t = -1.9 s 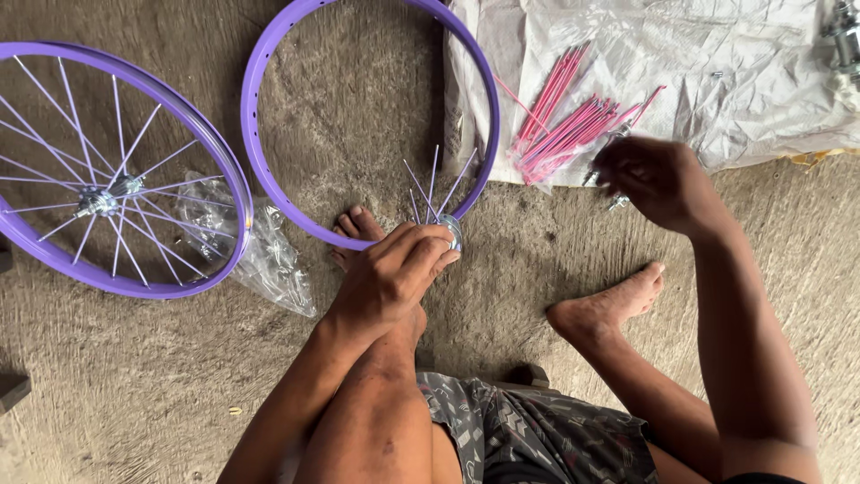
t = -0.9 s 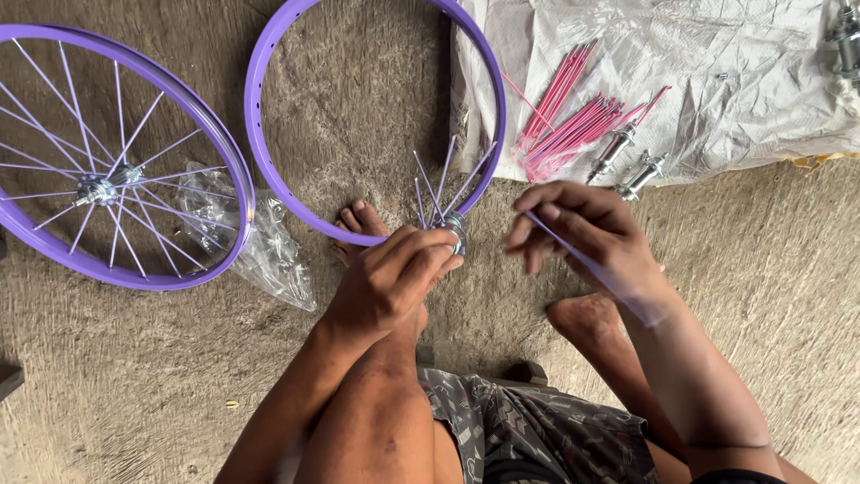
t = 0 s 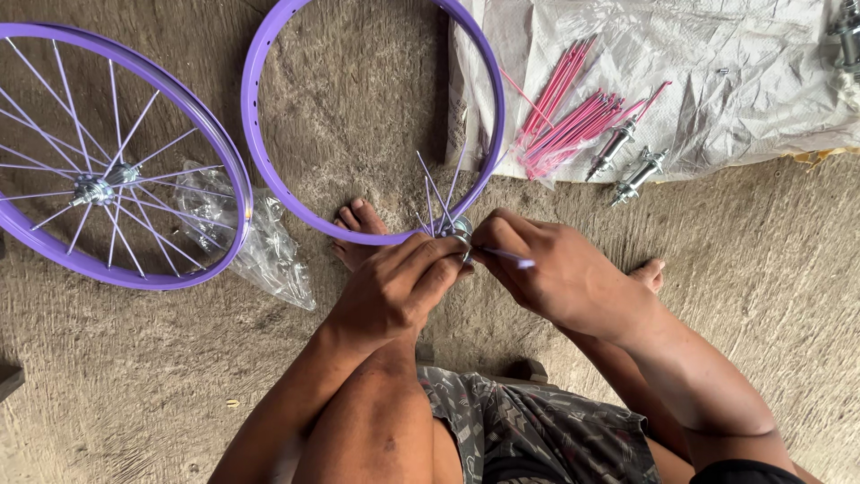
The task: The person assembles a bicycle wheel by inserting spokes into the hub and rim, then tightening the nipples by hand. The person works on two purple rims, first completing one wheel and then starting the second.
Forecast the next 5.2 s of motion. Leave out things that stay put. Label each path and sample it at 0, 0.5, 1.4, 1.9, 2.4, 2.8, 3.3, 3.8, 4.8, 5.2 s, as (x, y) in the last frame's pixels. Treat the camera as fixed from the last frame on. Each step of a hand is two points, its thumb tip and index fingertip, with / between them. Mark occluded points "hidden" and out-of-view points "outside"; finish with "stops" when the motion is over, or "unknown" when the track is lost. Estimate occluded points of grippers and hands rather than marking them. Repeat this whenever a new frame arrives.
silver wheel hub with purple spokes: (458, 234) (458, 232) (456, 230) (459, 232) (459, 229) (460, 231) (463, 230) (458, 237) (547, 450) outside
purple spoke: (500, 253) (469, 252) hidden hidden hidden hidden hidden hidden hidden hidden
left hand: (463, 273)/(457, 255) (464, 270)/(458, 248) (456, 262)/(453, 252) (467, 265)/(462, 254) (463, 265)/(458, 251) (465, 267)/(460, 253) (468, 268)/(465, 252) (461, 271)/(459, 258) (513, 458)/(538, 465) outside
right hand: (480, 267)/(484, 248) (482, 262)/(478, 242) (584, 100)/(582, 100) (585, 95)/(608, 56) (588, 92)/(617, 63) (631, 100)/(655, 77) (603, 96)/(600, 87) (598, 98)/(605, 112) outside outside

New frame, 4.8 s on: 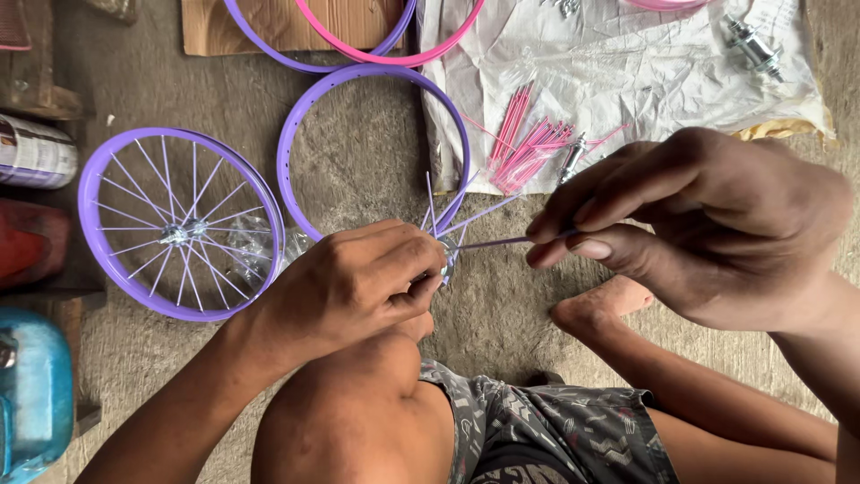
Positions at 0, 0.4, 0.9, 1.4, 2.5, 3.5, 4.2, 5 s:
silver wheel hub with purple spokes: (445, 262) (457, 308) (491, 362) (553, 358) (581, 226) (609, 213) (626, 233) (586, 193)
purple spoke: (511, 241) (521, 324) (519, 425) (566, 391) hidden hidden hidden hidden
left hand: (429, 282)/(432, 261) (442, 324)/(436, 311) (479, 362)/(475, 348) (528, 348)/(520, 334) (488, 266)/(475, 255) (534, 268)/(587, 248) (570, 278)/(605, 264) (556, 302)/(610, 248)
right hand: (587, 236)/(594, 215) (605, 341)/(615, 318) (570, 437)/(540, 413) (605, 364)/(577, 330) (660, 234)/(626, 195) (647, 256)/(675, 214) (660, 305)/(643, 210) (583, 212)/(574, 178)

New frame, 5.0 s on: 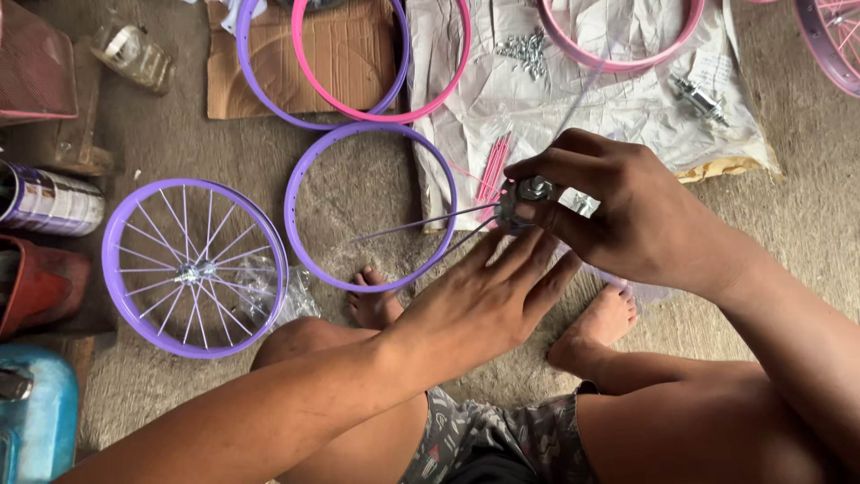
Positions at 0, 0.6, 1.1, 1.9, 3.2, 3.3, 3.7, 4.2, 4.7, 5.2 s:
silver wheel hub with purple spokes: (524, 203) (542, 202) (576, 216) (567, 224) (559, 297) (554, 291) (554, 270) (538, 257) (539, 242) (530, 241)
left hand: (519, 302)/(556, 252) (550, 294)/(547, 280) (499, 289)/(542, 267) (454, 298)/(464, 241) (546, 256)/(534, 231) (543, 253)/(538, 236) (469, 190)/(433, 150) (513, 318)/(498, 229) (467, 303)/(471, 290) (479, 301)/(483, 288)
right hand: (523, 217)/(514, 192) (530, 211)/(540, 204) (564, 216)/(567, 204) (557, 232)/(562, 224) (603, 330)/(553, 314) (603, 325)/(554, 309) (594, 296)/(549, 279) (577, 275)/(545, 249) (568, 264)/(538, 238) (561, 260)/(530, 237)

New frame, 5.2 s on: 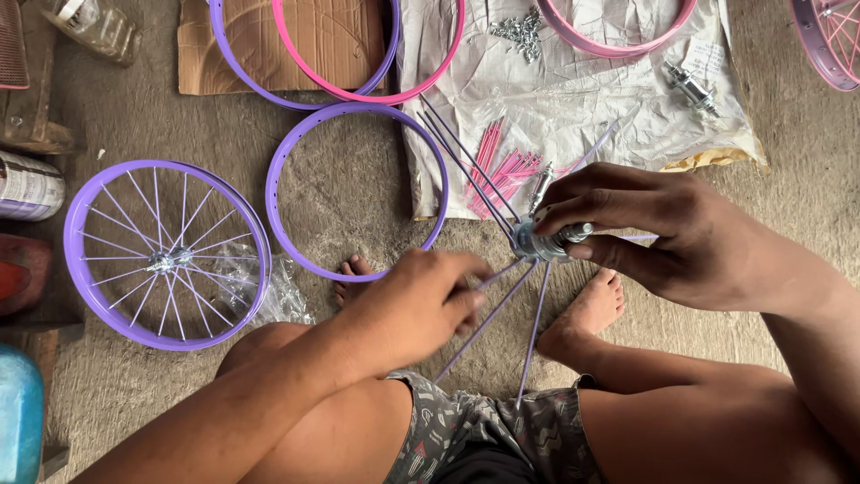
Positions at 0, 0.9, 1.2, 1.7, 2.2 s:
silver wheel hub with purple spokes: (544, 238) (474, 235) (453, 198) (452, 159) (457, 163)
left hand: (482, 298)/(485, 283) (472, 263)/(462, 249) (447, 213)/(445, 200) (451, 182)/(448, 170) (459, 182)/(454, 167)
right hand: (576, 259)/(544, 234) (473, 260)/(474, 219) (550, 160)/(535, 127) (518, 193)/(514, 174) (538, 189)/(534, 182)

